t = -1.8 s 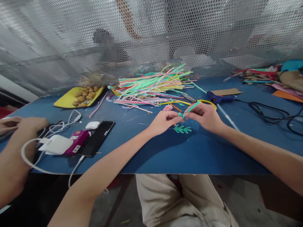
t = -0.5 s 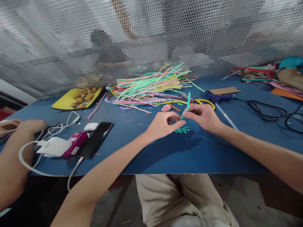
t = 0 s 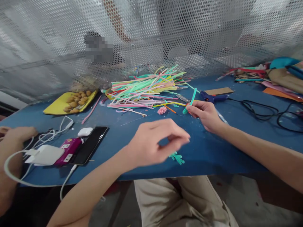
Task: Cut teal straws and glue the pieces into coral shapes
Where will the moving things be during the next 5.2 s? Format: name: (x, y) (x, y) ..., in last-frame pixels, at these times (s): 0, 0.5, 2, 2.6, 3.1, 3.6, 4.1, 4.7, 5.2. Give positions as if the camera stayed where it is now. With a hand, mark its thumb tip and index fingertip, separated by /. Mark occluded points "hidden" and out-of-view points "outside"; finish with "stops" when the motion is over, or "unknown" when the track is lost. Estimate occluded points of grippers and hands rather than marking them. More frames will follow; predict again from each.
teal pipe cleaner strip: (193, 98) (213, 86) (206, 91) (205, 91) (205, 91) (203, 93) (195, 98) (182, 108) (180, 110)
teal leafy sprig on wire: (177, 158) (177, 158) (177, 158) (177, 158) (177, 158) (179, 136) (169, 121) stops
short teal pipe cleaner piece: (185, 111) (199, 96) (193, 102) (193, 102) (193, 102) (192, 105) (187, 110) (179, 119) (177, 120)
left hand: (182, 140)/(185, 140) (155, 104)/(148, 87) unknown
right hand: (187, 108)/(189, 112) (202, 93)/(204, 98) (196, 100)/(200, 103) (196, 100)/(199, 103) (195, 101)/(199, 104) (192, 103)/(197, 106) (187, 109)/(192, 110) (178, 121)/(181, 123) (179, 118)/(180, 122)

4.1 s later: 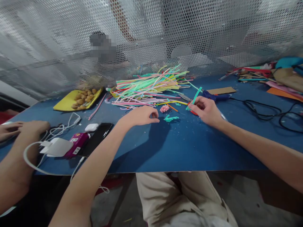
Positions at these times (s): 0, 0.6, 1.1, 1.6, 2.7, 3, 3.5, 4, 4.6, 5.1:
teal pipe cleaner strip: (196, 96) (184, 106) (181, 108) (180, 111) (182, 105) (183, 107) (181, 108) (187, 139) stops
red and yellow scissors: (191, 103) (191, 103) (191, 103) (191, 103) (191, 103) (191, 103) (191, 103) (191, 103) (194, 105) (195, 96)
short teal pipe cleaner piece: (188, 108) (180, 116) (178, 117) (179, 121) (178, 115) (177, 117) (178, 116) (176, 114) stops
left hand: (159, 120)/(157, 119) (186, 122)/(183, 112) (184, 122)/(182, 113) (184, 125)/(182, 115) (183, 120)/(182, 122) (183, 121)/(181, 123) (183, 122)/(182, 124) (180, 118)/(180, 119) stops
right hand: (189, 107)/(193, 108) (179, 118)/(182, 120) (180, 116)/(181, 120) (179, 122)/(182, 125) (180, 113)/(181, 118) (182, 114)/(181, 114) (180, 119)/(180, 117) (187, 118)/(195, 121) (196, 110)/(197, 103) (197, 106)/(201, 95)

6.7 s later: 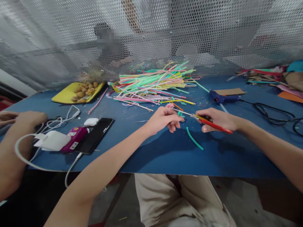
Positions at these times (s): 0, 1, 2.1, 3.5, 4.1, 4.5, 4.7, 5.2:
teal pipe cleaner strip: (193, 140) (193, 140) (193, 140) (193, 140) (193, 139) (193, 132) (193, 109) (194, 105)
red and yellow scissors: (201, 119) (203, 121) (206, 106) stops
short teal pipe cleaner piece: (180, 113) (181, 115) (186, 116) (188, 120) (184, 114) (184, 116) (185, 117) (188, 120)
left hand: (183, 119)/(182, 122) (185, 121)/(184, 125) (191, 122)/(189, 126) (188, 126)/(188, 116) (186, 121)/(184, 110) (188, 123)/(186, 112) (188, 125)/(188, 113) (191, 127)/(192, 115)
right hand: (200, 133)/(205, 124) (198, 130)/(208, 126) (188, 119)/(184, 118) (189, 123)/(189, 123) (200, 145)/(206, 142) (207, 137)/(207, 139) (202, 121)/(204, 122) (191, 119)/(191, 120)

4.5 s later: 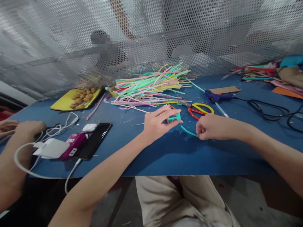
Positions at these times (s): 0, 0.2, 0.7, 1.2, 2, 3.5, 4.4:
teal pipe cleaner strip: (189, 132) (188, 110) (187, 106) (188, 105) (189, 106) (169, 97) (173, 97)
short teal pipe cleaner piece: (178, 117) (179, 118) (182, 121) (182, 120) (184, 117) (171, 108) (170, 106)
left hand: (182, 124)/(180, 113) (183, 126)/(181, 114) (185, 127)/(185, 116) (184, 127)/(185, 116) (184, 121)/(185, 116) (175, 110)/(175, 109) (174, 108)/(174, 108)
right hand: (203, 136)/(203, 139) (197, 121)/(199, 122) (184, 120)/(185, 120) (183, 124)/(182, 123) (181, 122)/(185, 125) (197, 106)/(195, 100) (194, 110)/(207, 111)

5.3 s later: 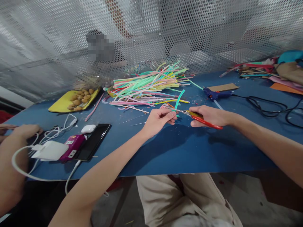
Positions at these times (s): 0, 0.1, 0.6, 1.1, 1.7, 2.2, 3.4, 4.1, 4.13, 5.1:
teal pipe cleaner strip: (179, 100) (181, 100) (178, 101) (177, 91) (177, 91) (177, 91) (181, 116) (183, 116) (183, 116) (182, 108)
red and yellow scissors: (194, 116) (195, 116) (195, 119) (191, 121) (196, 106) (197, 106) (192, 103) (192, 103) (192, 103) (197, 107)
left hand: (178, 113)/(177, 116) (178, 113)/(177, 117) (178, 115)/(177, 118) (176, 113)/(175, 118) (158, 95)/(160, 97) (159, 105)/(158, 105) (180, 112)/(180, 113) (183, 119)/(184, 120) (184, 119)/(184, 120) (181, 116)/(181, 118)
right hand: (189, 127)/(196, 120) (189, 128)/(196, 120) (188, 129)/(197, 125) (185, 128)/(196, 127) (190, 111)/(202, 110) (195, 109)/(204, 106) (186, 112)/(183, 111) (186, 114)/(183, 113) (186, 114)/(183, 114) (196, 110)/(201, 104)

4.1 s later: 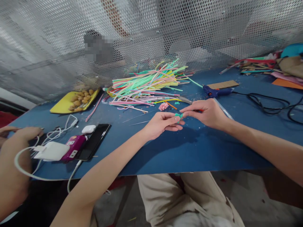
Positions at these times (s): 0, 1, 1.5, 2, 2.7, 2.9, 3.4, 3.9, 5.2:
teal pipe cleaner strip: (180, 115) (179, 107) (175, 102) (170, 98) (172, 99) (174, 102) (176, 103) (177, 105) (173, 105)
red and yellow scissors: (190, 102) (196, 106) (198, 106) (198, 96) (193, 112) (191, 115) (190, 115) (191, 117) (191, 119)
left hand: (181, 119)/(183, 119) (178, 116)/(179, 117) (175, 111)/(176, 112) (171, 107)/(173, 109) (172, 108)/(171, 111) (174, 112)/(173, 114) (174, 113)/(174, 115) (175, 114)/(175, 116) (176, 116)/(175, 120)
right hand: (184, 113)/(181, 113) (195, 109)/(200, 103) (203, 112)/(207, 110) (196, 104)/(203, 102) (187, 123)/(196, 115) (187, 127)/(197, 119) (187, 129)/(195, 120) (186, 129)/(195, 120) (183, 127)/(194, 120)

